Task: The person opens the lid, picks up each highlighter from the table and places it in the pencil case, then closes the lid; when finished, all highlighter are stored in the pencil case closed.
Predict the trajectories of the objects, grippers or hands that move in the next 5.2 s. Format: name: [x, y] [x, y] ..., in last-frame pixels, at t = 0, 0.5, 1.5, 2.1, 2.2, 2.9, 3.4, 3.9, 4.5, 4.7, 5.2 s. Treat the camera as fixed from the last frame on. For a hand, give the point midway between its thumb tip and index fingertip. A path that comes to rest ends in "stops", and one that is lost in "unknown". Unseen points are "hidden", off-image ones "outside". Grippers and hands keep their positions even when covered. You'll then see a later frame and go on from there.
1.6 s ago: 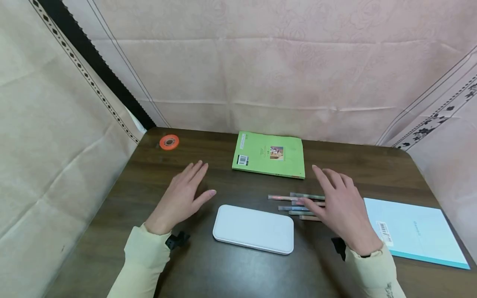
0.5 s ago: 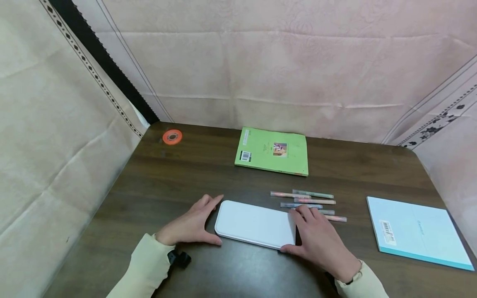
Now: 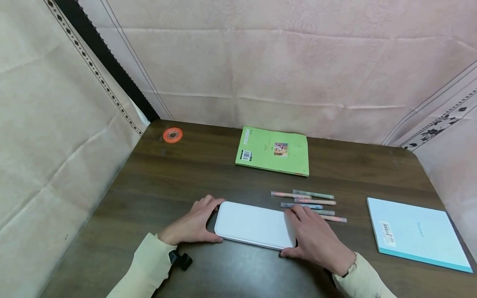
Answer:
white plastic pencil case: [256, 225] [255, 225] [256, 227] [255, 222] [255, 220] [254, 216] stops
green highlighter: [313, 195] [313, 195] [313, 195] [313, 195] [313, 195] [313, 195] [313, 195] [312, 193] [312, 193] [313, 192] [315, 178]
right hand: [282, 234] [281, 233] [284, 227] [291, 201] [290, 196] [286, 184] [317, 179] [323, 194] [320, 196] [322, 194] [328, 184]

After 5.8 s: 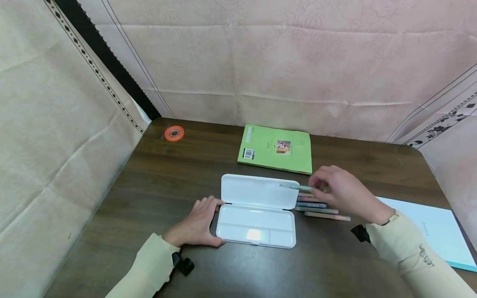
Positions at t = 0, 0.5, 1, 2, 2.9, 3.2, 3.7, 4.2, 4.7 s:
green highlighter: [300, 187] [277, 207] [266, 215] stops
pink and beige highlighter: [305, 195] [305, 195] [305, 195] [305, 195] [305, 195] [304, 194] [304, 192] [304, 190] [298, 178]
right hand: [309, 191] [286, 210] [276, 214] [285, 198] [309, 187] [310, 193] [307, 193] [308, 192] [316, 185]

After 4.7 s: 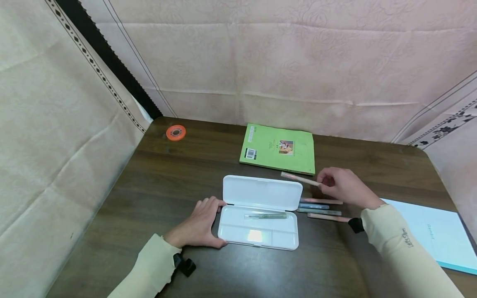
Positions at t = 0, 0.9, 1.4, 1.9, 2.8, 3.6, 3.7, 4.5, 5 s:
pink and beige highlighter: [301, 179] [306, 174] [285, 202] [274, 218] [267, 221] stops
right hand: [320, 186] [327, 176] [300, 202] [288, 219] [299, 209] [339, 192] [340, 193] [336, 201] [336, 200]

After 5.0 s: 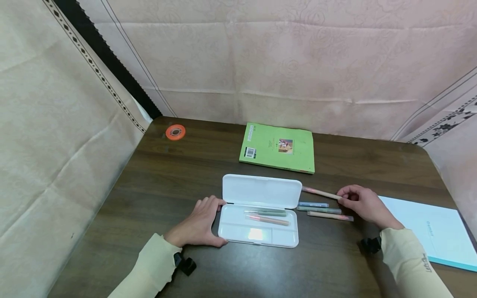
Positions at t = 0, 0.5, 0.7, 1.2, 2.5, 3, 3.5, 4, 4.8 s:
pink and beige highlighter: [323, 194] [327, 184] [328, 181] [323, 179] [260, 221] [247, 227] [245, 231] stops
right hand: [336, 199] [342, 193] [344, 189] [341, 187] [276, 225] [264, 232] [263, 231] [286, 216] [338, 199]

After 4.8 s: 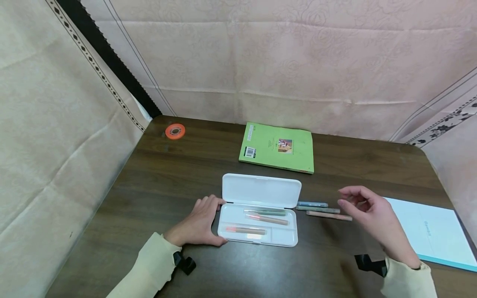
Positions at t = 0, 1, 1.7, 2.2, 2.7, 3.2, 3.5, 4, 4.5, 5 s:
pink and beige highlighter: [329, 215] [328, 215] [332, 216] [328, 208] [289, 212] [257, 221] [249, 224] [246, 227] stops
right hand: [338, 198] [344, 221] [349, 224] [345, 218] [307, 218] [274, 224] [266, 226] [262, 228] [274, 222] [305, 210]

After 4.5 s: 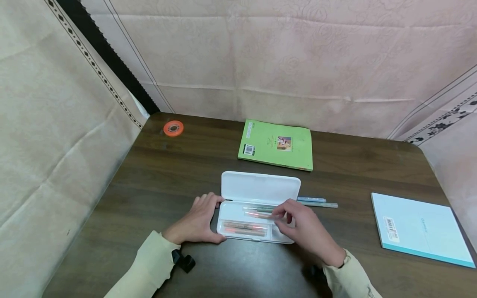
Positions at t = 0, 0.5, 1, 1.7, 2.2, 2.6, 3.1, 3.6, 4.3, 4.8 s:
green highlighter: [318, 204] [318, 204] [318, 204] [318, 206] [317, 206] [321, 205] [323, 196] [296, 199] [268, 211] [262, 212]
right hand: [274, 220] [304, 208] [328, 206] [331, 208] [331, 211] [334, 212] [337, 204] [313, 205] [283, 215] [278, 216]

